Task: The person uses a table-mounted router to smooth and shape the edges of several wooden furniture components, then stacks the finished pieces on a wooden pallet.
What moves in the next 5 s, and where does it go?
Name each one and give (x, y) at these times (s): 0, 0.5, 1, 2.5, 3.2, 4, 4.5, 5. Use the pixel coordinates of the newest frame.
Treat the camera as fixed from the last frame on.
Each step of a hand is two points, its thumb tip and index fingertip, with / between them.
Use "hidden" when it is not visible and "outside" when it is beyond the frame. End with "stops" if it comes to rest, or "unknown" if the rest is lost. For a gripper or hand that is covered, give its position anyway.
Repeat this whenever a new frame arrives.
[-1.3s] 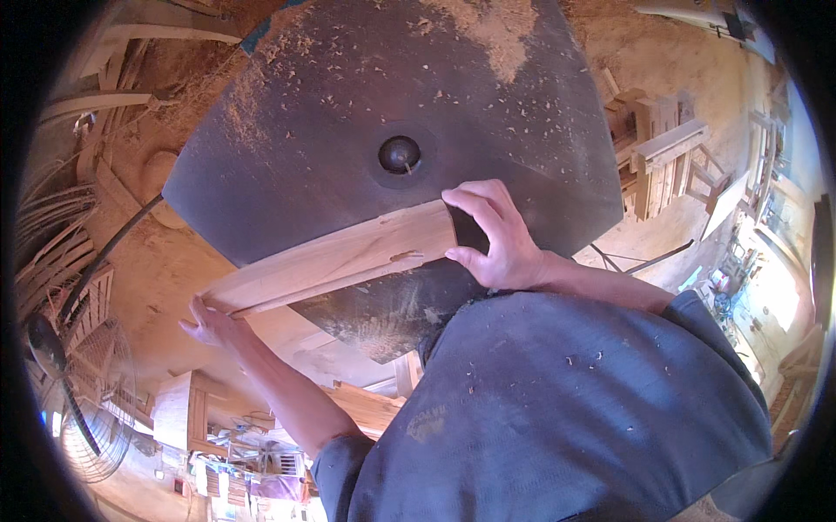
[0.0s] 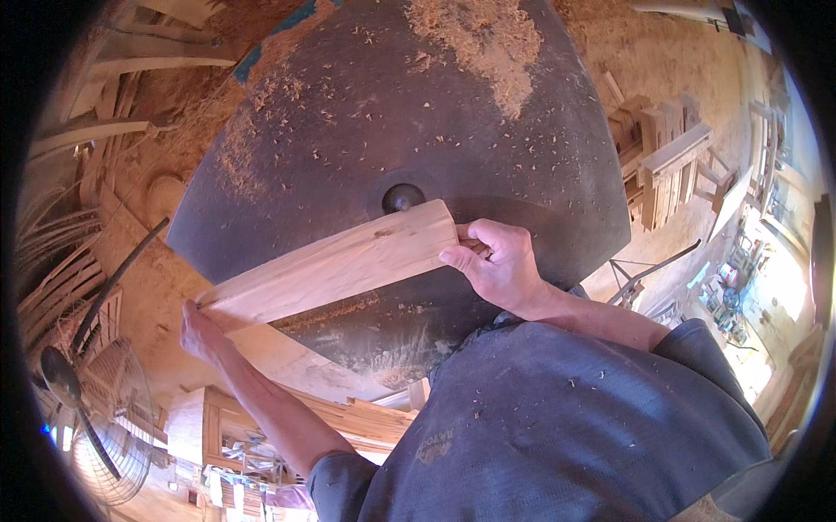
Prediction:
slotted wooden furniture rail: (334, 268) (324, 279) (317, 308) (588, 340) (632, 323) (614, 334) (590, 363) (540, 393)
left hand: (186, 301)/(200, 308) (192, 320)/(205, 320) (217, 376)/(213, 369) (587, 380)/(615, 307) (660, 305)/(651, 275) (596, 379)/(606, 352) (522, 350)/(527, 324) (552, 320)/(563, 294)
right hand: (440, 252)/(452, 243) (416, 261)/(436, 253) (431, 271)/(425, 233) (581, 391)/(591, 347) (621, 393)/(608, 359) (614, 364)/(612, 343) (583, 386)/(582, 369) (541, 403)/(540, 395)

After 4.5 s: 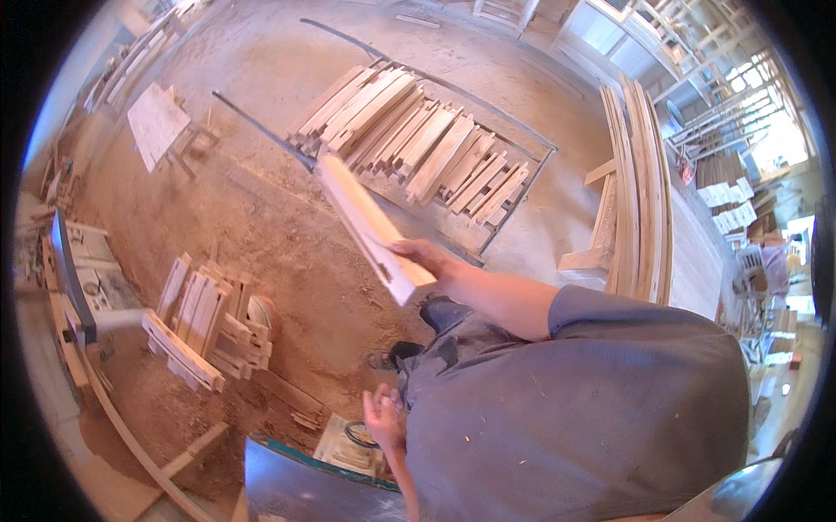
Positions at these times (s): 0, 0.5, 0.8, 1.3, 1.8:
slotted wooden furniture rail: (370, 227) (485, 209) (458, 176) (397, 123) (379, 132)
left hand: (386, 399)/(370, 388) (343, 385)/(323, 376) (340, 378)/(320, 370) (325, 409)/(323, 412) (330, 358)/(329, 362)
right hand: (393, 245)/(376, 258) (484, 237)/(484, 216) (448, 196)/(456, 181) (374, 131)/(405, 134) (371, 170)/(370, 168)

